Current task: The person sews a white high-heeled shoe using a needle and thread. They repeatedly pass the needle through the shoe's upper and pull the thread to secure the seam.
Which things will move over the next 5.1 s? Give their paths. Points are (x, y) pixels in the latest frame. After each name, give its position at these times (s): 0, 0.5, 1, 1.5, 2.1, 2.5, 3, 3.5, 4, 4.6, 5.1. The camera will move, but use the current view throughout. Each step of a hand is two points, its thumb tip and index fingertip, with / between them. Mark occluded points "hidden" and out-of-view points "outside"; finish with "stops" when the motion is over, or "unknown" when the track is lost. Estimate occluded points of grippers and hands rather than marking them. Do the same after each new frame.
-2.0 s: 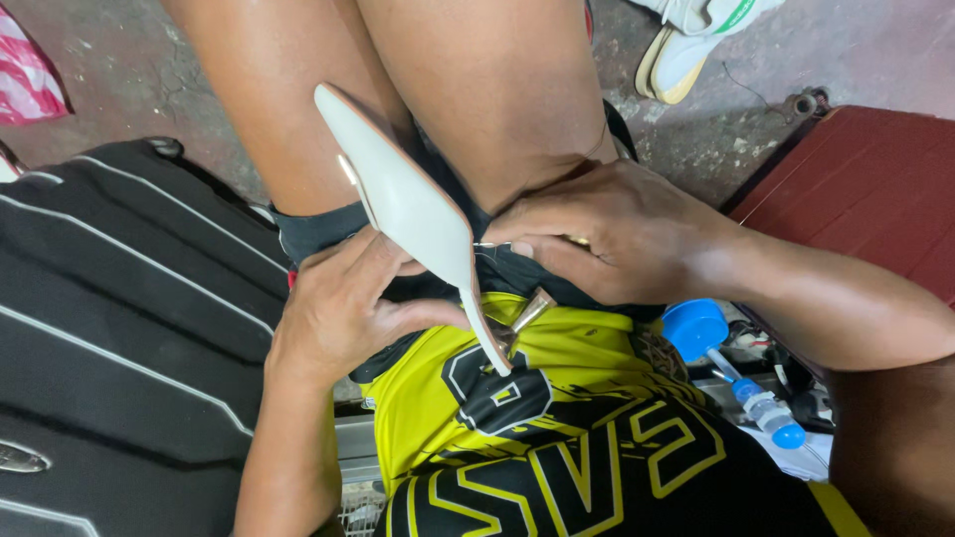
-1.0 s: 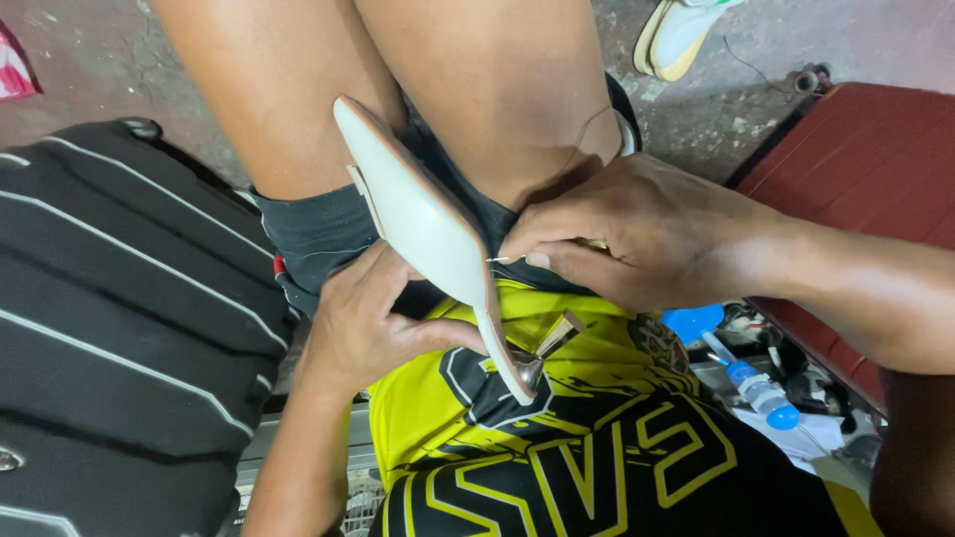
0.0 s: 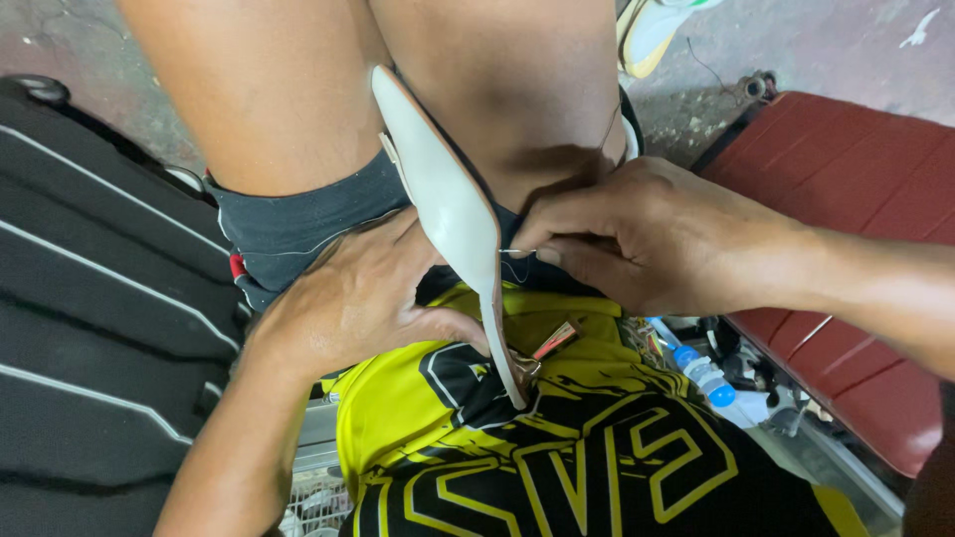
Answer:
white high-heeled shoe: (460, 231) (455, 245) (447, 238) (441, 239) (437, 242) (436, 244) (432, 245) (431, 245) (430, 246) (432, 245) (445, 244)
stitching needle with handle: (522, 251) (513, 267) (492, 260) (491, 263) (475, 265) (479, 266) (470, 267) (473, 269) (472, 269) (468, 268) (493, 263)
thin sewing thread: (606, 134) (595, 157) hidden hidden hidden hidden hidden hidden hidden hidden hidden
left hand: (482, 346)/(472, 236) (482, 358)/(467, 235) (462, 343)/(452, 226) (458, 344)/(444, 229) (454, 348)/(436, 234) (456, 350)/(437, 230) (457, 352)/(435, 231) (456, 358)/(438, 238) (453, 356)/(434, 235) (451, 352)/(435, 235) (465, 359)/(448, 248)
right hand: (556, 264)/(525, 249) (565, 284)/(522, 260) (540, 273)/(501, 252) (532, 272)/(498, 263) (525, 289)/(487, 265) (525, 284)/(495, 265) (513, 281)/(485, 262) (509, 273)/(486, 262) (511, 270)/(497, 262) (475, 279)/(487, 273) (509, 277)/(503, 265)

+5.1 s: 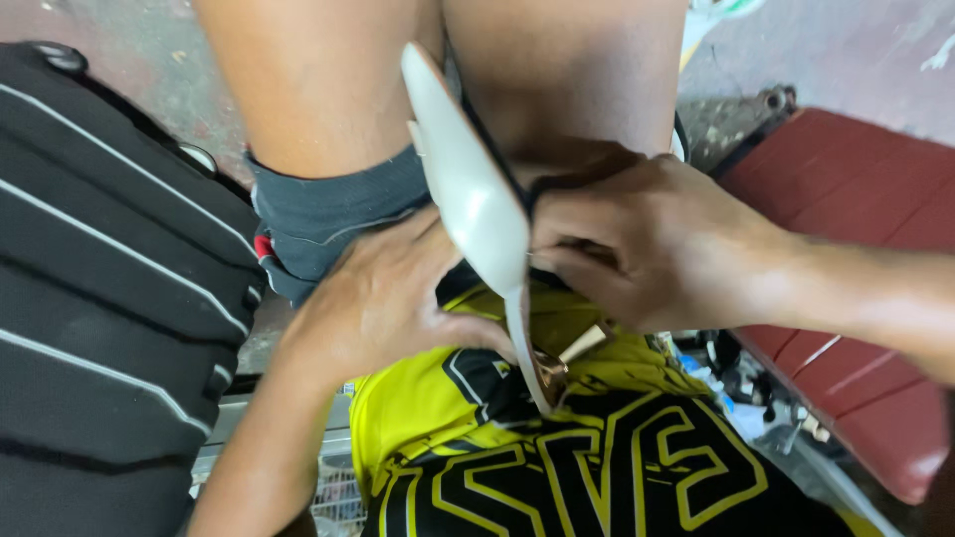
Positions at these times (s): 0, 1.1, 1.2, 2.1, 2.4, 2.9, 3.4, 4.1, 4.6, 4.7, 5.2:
white high-heeled shoe: (489, 228) (496, 208) (496, 208) (501, 212) (507, 210) (507, 203) (496, 207) (496, 205) (481, 207) (489, 209) (517, 198)
stitching needle with handle: (540, 249) (578, 239) (578, 240) (551, 242) (556, 238) (575, 233) (622, 235) (607, 228) (559, 241) (561, 240) (596, 226)
thin sewing thread: hidden (673, 158) (671, 162) (662, 162) (663, 159) (662, 160) (562, 236) (556, 228) (533, 244) (461, 266) (441, 261)
left hand: (503, 348)/(493, 232) (435, 230)/(459, 213) (460, 233)/(478, 219) (493, 254)/(490, 243) (496, 251)/(497, 238) (534, 296)/(488, 217) (516, 285)/(464, 211) (519, 283)/(486, 217) (521, 292)/(434, 300) (516, 304)/(435, 294) (369, 287)/(345, 275)
right hand: (557, 265)/(551, 252) (571, 256)/(555, 231) (570, 257)/(555, 235) (550, 264)/(579, 245) (545, 254)/(607, 253) (562, 249)/(629, 232) (603, 253)/(615, 209) (590, 225)/(601, 218) (529, 272)/(560, 223) (531, 265)/(562, 220) (576, 232)/(588, 212)

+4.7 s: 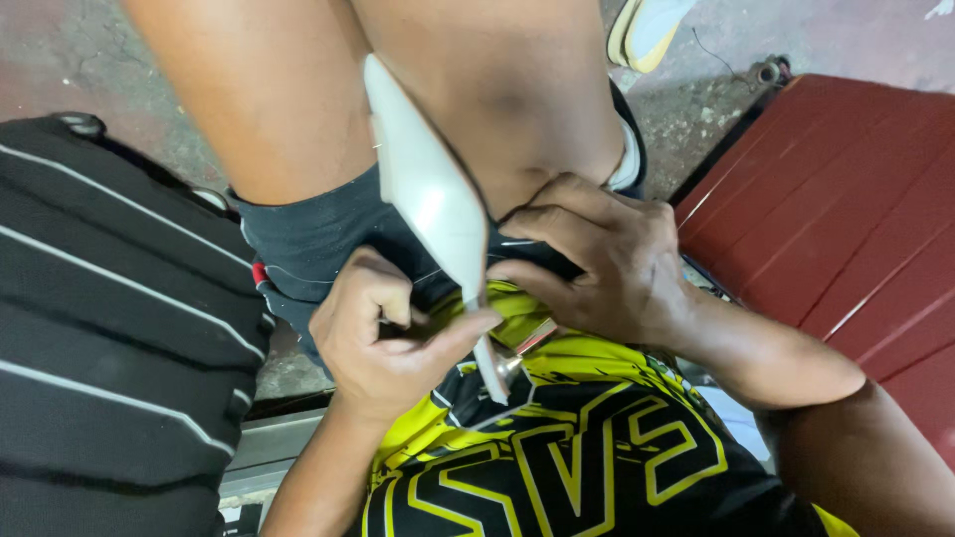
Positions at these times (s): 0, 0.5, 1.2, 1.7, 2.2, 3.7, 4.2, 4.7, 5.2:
white high-heeled shoe: (445, 221) (474, 207) (474, 198) (463, 204) (426, 230) (418, 216) (436, 202) (435, 202) (432, 193)
stitching needle with handle: (519, 242) (554, 224) (575, 220) (595, 177) (477, 261) (474, 251) (498, 232) (486, 236) (480, 233)
thin sewing thread: (425, 277) (411, 274) (358, 284) (358, 261) (443, 277) (331, 265) (498, 253) (493, 261) (453, 228)
left hand: (482, 307)/(401, 306) (351, 306)/(324, 297) (205, 334)/(216, 319) (513, 300)/(468, 215) (386, 328)/(409, 234) (439, 306)/(427, 237) (451, 300)/(440, 224) (460, 304)/(441, 227) (453, 301)/(435, 219)
right hand: (495, 269)/(516, 223) (539, 232)/(542, 212) (535, 217)/(542, 209) (597, 200)/(569, 193) (529, 264)/(496, 243) (538, 263)/(481, 228) (543, 247)/(503, 214) (524, 244)/(484, 224) (493, 234)/(499, 232)

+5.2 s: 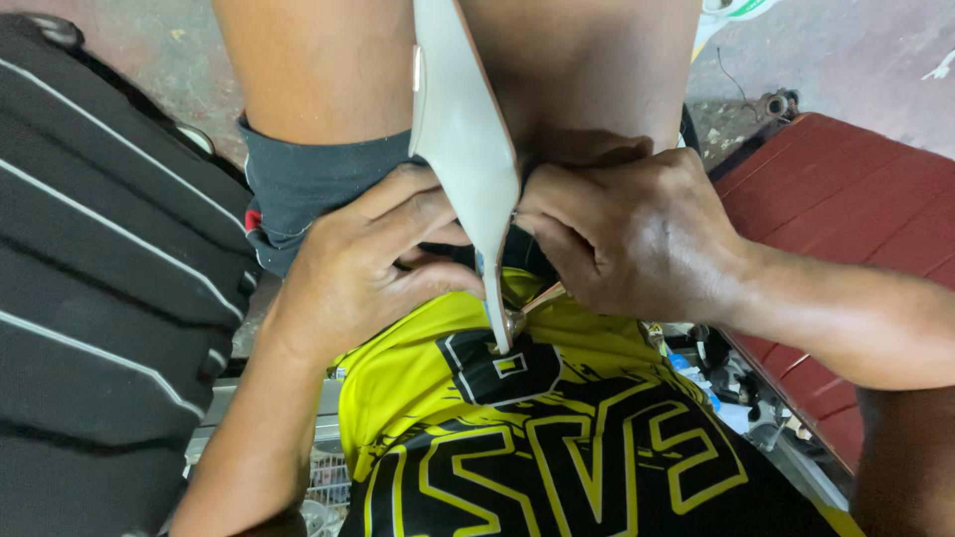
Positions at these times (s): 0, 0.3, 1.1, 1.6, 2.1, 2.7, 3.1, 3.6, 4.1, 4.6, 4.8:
white high-heeled shoe: (477, 164) (526, 168) (512, 167) (484, 180) (494, 177) (495, 169) (484, 169) (512, 158) (511, 190) (498, 200) (500, 191)
stitching needle with handle: (519, 215) (612, 200) (616, 210) (548, 223) (552, 221) (570, 209) (633, 201) (615, 221) (564, 271) (670, 296) (607, 271)
thin sewing thread: (492, 205) (469, 181) (457, 262) hidden hidden (560, 210) (566, 206) (596, 213) (554, 260) (574, 293) (554, 263)
left hand: (480, 282)/(478, 193) (480, 280)/(461, 236) (341, 258)/(381, 272) (478, 231)/(479, 220) (483, 242)/(481, 230) (542, 288)/(484, 197) (527, 270)/(466, 185) (565, 269)/(599, 219) (534, 300)/(565, 254) (520, 294)/(558, 212) (538, 302)/(581, 196)
right hand: (533, 217)/(540, 216) (585, 206)/(579, 205) (593, 223)/(564, 206) (578, 228)/(552, 213) (542, 235)/(579, 222) (547, 228)/(626, 216) (614, 222)/(694, 215) (592, 257)/(670, 232) (554, 269)/(563, 234) (638, 319)/(634, 319) (547, 294)/(581, 272)

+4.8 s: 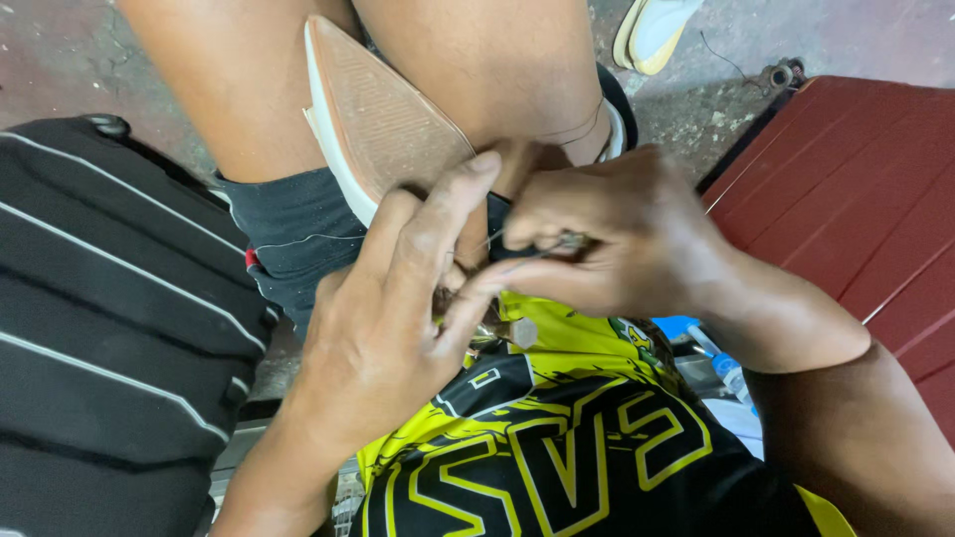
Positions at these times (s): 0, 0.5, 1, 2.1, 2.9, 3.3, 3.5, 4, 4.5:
white high-heeled shoe: (415, 172) (407, 167) (409, 178) (411, 193) (414, 201) stops
stitching needle with handle: (555, 243) (495, 238) hidden (508, 264) (525, 255) (514, 259) (509, 264) hidden hidden
thin sewing thread: (492, 239) (477, 263) (485, 273) (493, 249) (490, 241) (486, 243) (479, 246) (486, 266) (485, 263)
left hand: (489, 282)/(477, 159) (497, 282)/(430, 153) (494, 280)/(413, 150) (419, 259)/(397, 280) (260, 249)/(248, 286) (419, 255)/(392, 260) (403, 256)/(378, 300) (407, 262)/(367, 308) (337, 276)/(323, 307)
right hand: (498, 273)/(532, 248) (494, 196)/(509, 193) (856, 57)/(863, 51) (458, 339)/(448, 224) (467, 324)/(469, 218) (463, 320)/(461, 214) (457, 323)/(457, 224) (496, 343)/(498, 190) (482, 276)/(509, 257)

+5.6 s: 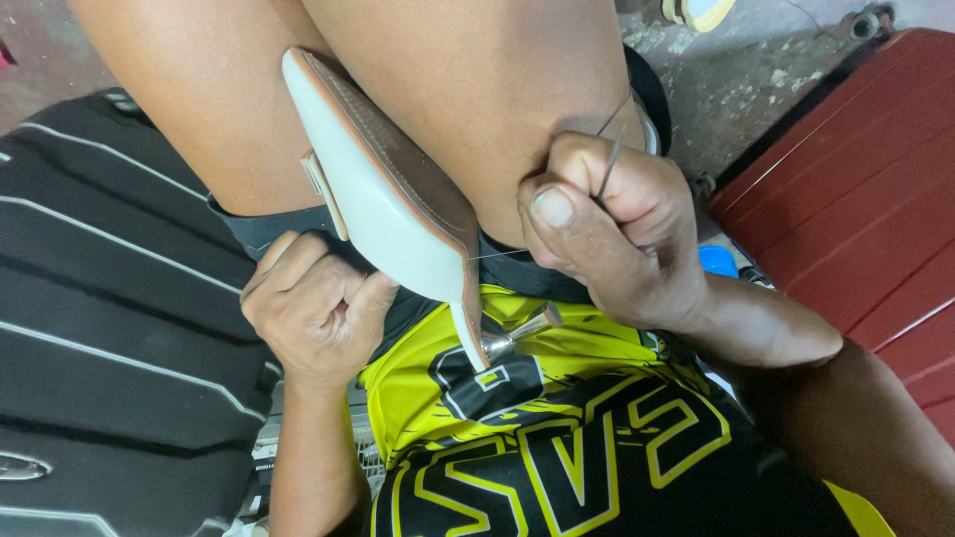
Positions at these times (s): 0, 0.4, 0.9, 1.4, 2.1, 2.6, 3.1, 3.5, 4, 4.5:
white high-heeled shoe: (406, 216) (399, 220) (403, 260) (437, 287) (434, 308) (432, 302) (434, 290) (435, 300) (496, 273) (522, 256)
stitching needle with handle: (607, 169) (599, 176) (860, 119) (757, 239) (493, 425) (508, 311) (495, 285) (504, 301) (572, 279) (583, 283)
thin sewing thread: (495, 257) (483, 241) (502, 217) (538, 233) (298, 322) stops
left hand: (409, 266)/(351, 300) (483, 285)/(436, 241) (379, 339)/(401, 231) (398, 374)/(395, 233) (432, 406)/(420, 296) (468, 356)/(441, 315) (468, 362)/(437, 307) (498, 388)/(452, 302) (544, 382)/(501, 281) (555, 366)/(526, 269)
right hand: (547, 200)/(589, 248) (581, 216)/(567, 259) (850, 141)/(784, 123) (769, 257)/(772, 232) (565, 401)/(506, 436) (587, 323)/(524, 295) (542, 286)/(498, 268) (551, 303)/(501, 289) (622, 275)/(572, 267) (626, 286)/(567, 288)

